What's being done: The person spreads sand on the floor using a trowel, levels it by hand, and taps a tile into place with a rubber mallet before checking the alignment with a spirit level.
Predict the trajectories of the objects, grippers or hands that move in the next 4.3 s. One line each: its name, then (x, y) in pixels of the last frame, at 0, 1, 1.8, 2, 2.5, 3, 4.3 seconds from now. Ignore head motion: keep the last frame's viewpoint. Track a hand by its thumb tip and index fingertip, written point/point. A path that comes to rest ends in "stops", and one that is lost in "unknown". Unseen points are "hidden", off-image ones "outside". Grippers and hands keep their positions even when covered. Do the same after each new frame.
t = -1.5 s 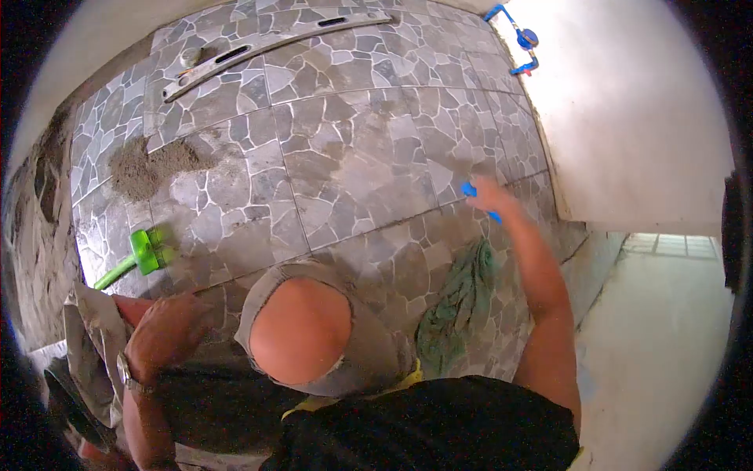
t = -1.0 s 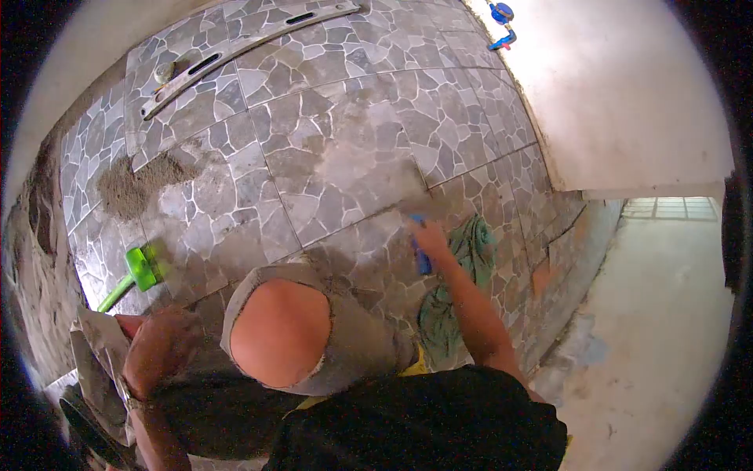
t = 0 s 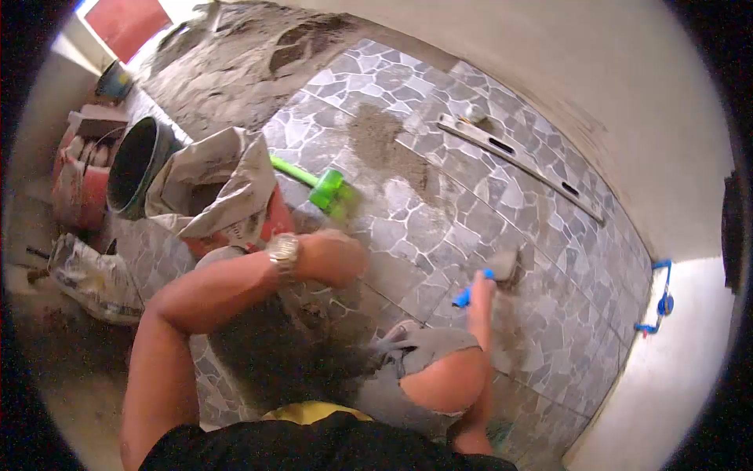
trowel with blue handle: (491, 273) (407, 187) (373, 149) (411, 142) (409, 165) (412, 196) (353, 236)
left hand: (343, 277)/(341, 273) (290, 301)/(294, 294) (247, 246)/(255, 238) (245, 238)/(254, 228) (322, 199)/(329, 169) (312, 191)/(313, 177) (214, 176)/(223, 151)
right hand: (477, 268)/(474, 274) (395, 198)/(398, 203) (362, 158)/(369, 164) (399, 155)/(405, 159) (404, 178)/(414, 176) (410, 200)/(422, 193) (367, 247)/(370, 234)

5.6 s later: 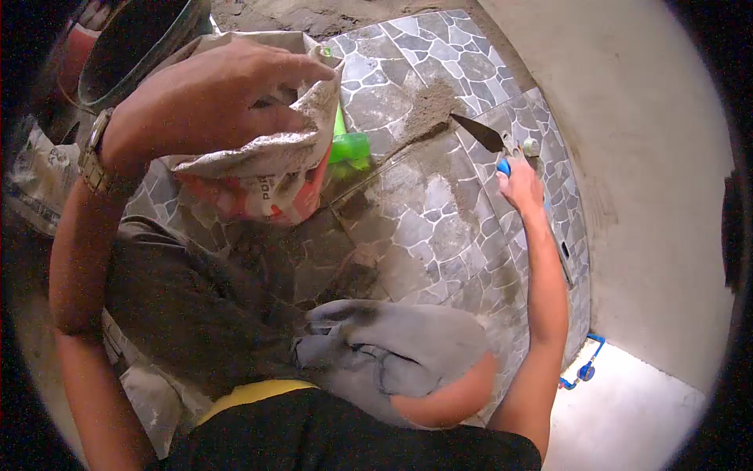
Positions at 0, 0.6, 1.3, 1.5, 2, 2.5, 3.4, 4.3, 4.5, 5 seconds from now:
trowel with blue handle: (497, 153) (461, 147) (401, 202) (391, 209) (408, 184) (498, 134) (373, 244) (376, 240) (398, 228) (382, 244)
left hand: (284, 118)/(315, 78) (279, 126)/(303, 93) (291, 139)/(317, 99) (296, 137)/(324, 98) (294, 128)/(317, 96) (267, 119)/(303, 79) (282, 124)/(307, 93) (289, 124)/(315, 92) stops
right hand: (499, 175)/(507, 169) (468, 167)/(473, 156) (415, 225)/(414, 206) (411, 225)/(409, 210) (436, 198)/(426, 185) (517, 146)/(512, 137) (376, 260)/(388, 252) (379, 259)/(390, 248) (393, 255)/(404, 243) (397, 262)/(404, 247)

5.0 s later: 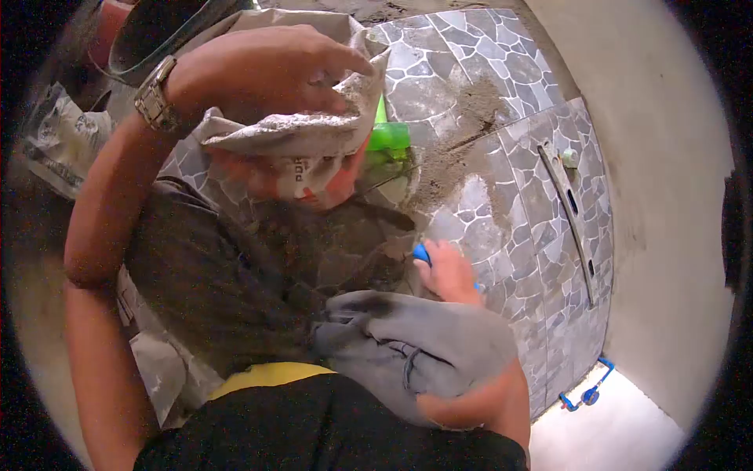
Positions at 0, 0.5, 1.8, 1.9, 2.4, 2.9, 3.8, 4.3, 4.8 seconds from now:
trowel with blue handle: (413, 239) (468, 210) (452, 202) (462, 197) (447, 200) (545, 154) (468, 206) (476, 211) (481, 215)
left hand: (333, 100)/(361, 74) (333, 99)/(362, 71) (326, 100)/(359, 69) (324, 99)/(359, 68) (325, 97)/(358, 68) (327, 101)/(365, 68) (335, 93)/(366, 64) (326, 97)/(361, 70) (356, 107)/(386, 75)
right hand: (425, 259)/(435, 245) (477, 229)/(480, 210) (467, 227)/(469, 215) (473, 224)/(475, 211) (466, 226)/(467, 211) (547, 171)/(551, 164) (465, 223)/(474, 221) (476, 228)/(485, 224) (477, 238)/(485, 230)

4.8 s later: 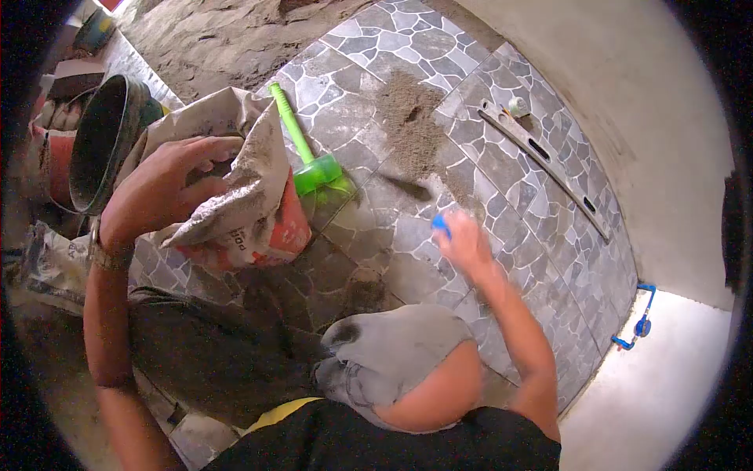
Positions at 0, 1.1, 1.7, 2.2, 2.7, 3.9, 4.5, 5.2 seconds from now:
trowel with blue handle: (433, 208) (472, 253) (412, 175) (508, 241) (515, 211) (388, 121) (443, 153) (468, 152)
left hand: (225, 188)/(242, 146) (210, 190)/(226, 149) (196, 197)/(209, 165) (172, 184)/(182, 154) (164, 197)/(168, 177) (176, 199)/(181, 180) (177, 190)/(183, 169) (181, 189)/(188, 171)
right hand: (436, 233)/(444, 221) (460, 260)/(469, 258) (391, 165)/(388, 176) (500, 216)/(489, 224) (504, 195)/(496, 204) (369, 120)/(373, 135) (426, 144)/(422, 157) (457, 164)/(468, 171)

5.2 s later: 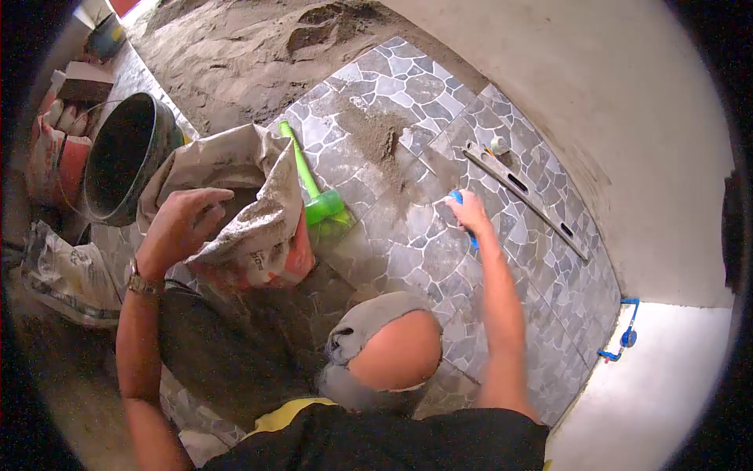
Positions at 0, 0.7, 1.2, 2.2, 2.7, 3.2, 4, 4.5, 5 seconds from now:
trowel with blue handle: (453, 190) (480, 202) (534, 256) (395, 85) (425, 203) (350, 91) (388, 138) (400, 127) (355, 91)
left hand: (221, 212)/(227, 197) (233, 224)/(241, 207) (227, 231)/(239, 212) (175, 251)/(178, 225) (164, 247)/(168, 219) (161, 277)/(160, 252) (172, 258)/(175, 238) (165, 264)/(166, 243) (149, 284)/(146, 265)
right hand: (444, 200)/(453, 205) (476, 212)/(494, 218) (528, 268)/(539, 269) (395, 103)/(406, 101) (429, 216)/(432, 200) (346, 106)/(359, 102) (376, 140)/(382, 149) (389, 126)/(392, 135) (338, 86)/(343, 97)

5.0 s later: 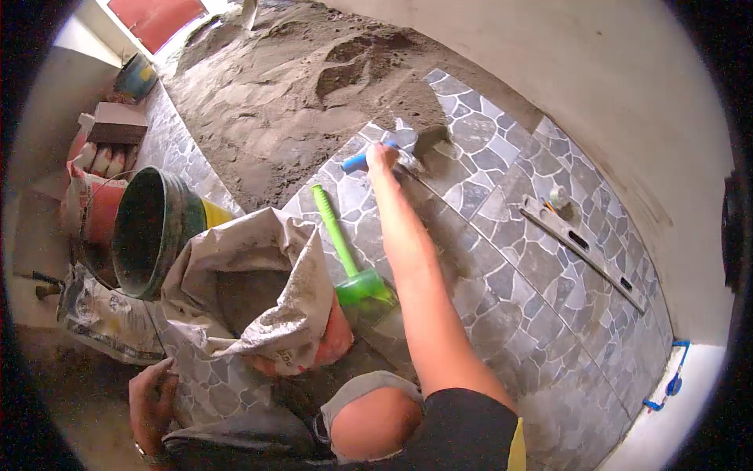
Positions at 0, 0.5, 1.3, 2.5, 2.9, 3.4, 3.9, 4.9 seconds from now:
trowel with blue handle: (394, 144) (444, 138) (399, 154) (346, 145) (385, 195) (429, 252) (473, 347) (470, 348)
green rubber mallet: (348, 264) (348, 264) (348, 264) (348, 264) (348, 264) (348, 264) (346, 257) (510, 239)
left hand: (175, 384)/(170, 365) (164, 379)/(158, 362) (168, 377)/(162, 357) (171, 400)/(164, 380) (171, 390)/(166, 370) (194, 381)/(189, 379) (382, 291)/(386, 258) (442, 234)/(443, 192)
right hand: (375, 140)/(382, 151) (418, 124)/(427, 138) (376, 154)/(386, 163) (337, 161)/(341, 168) (384, 204)/(397, 196) (424, 257)/(428, 258) (477, 360)/(476, 363) (510, 268)/(515, 279)

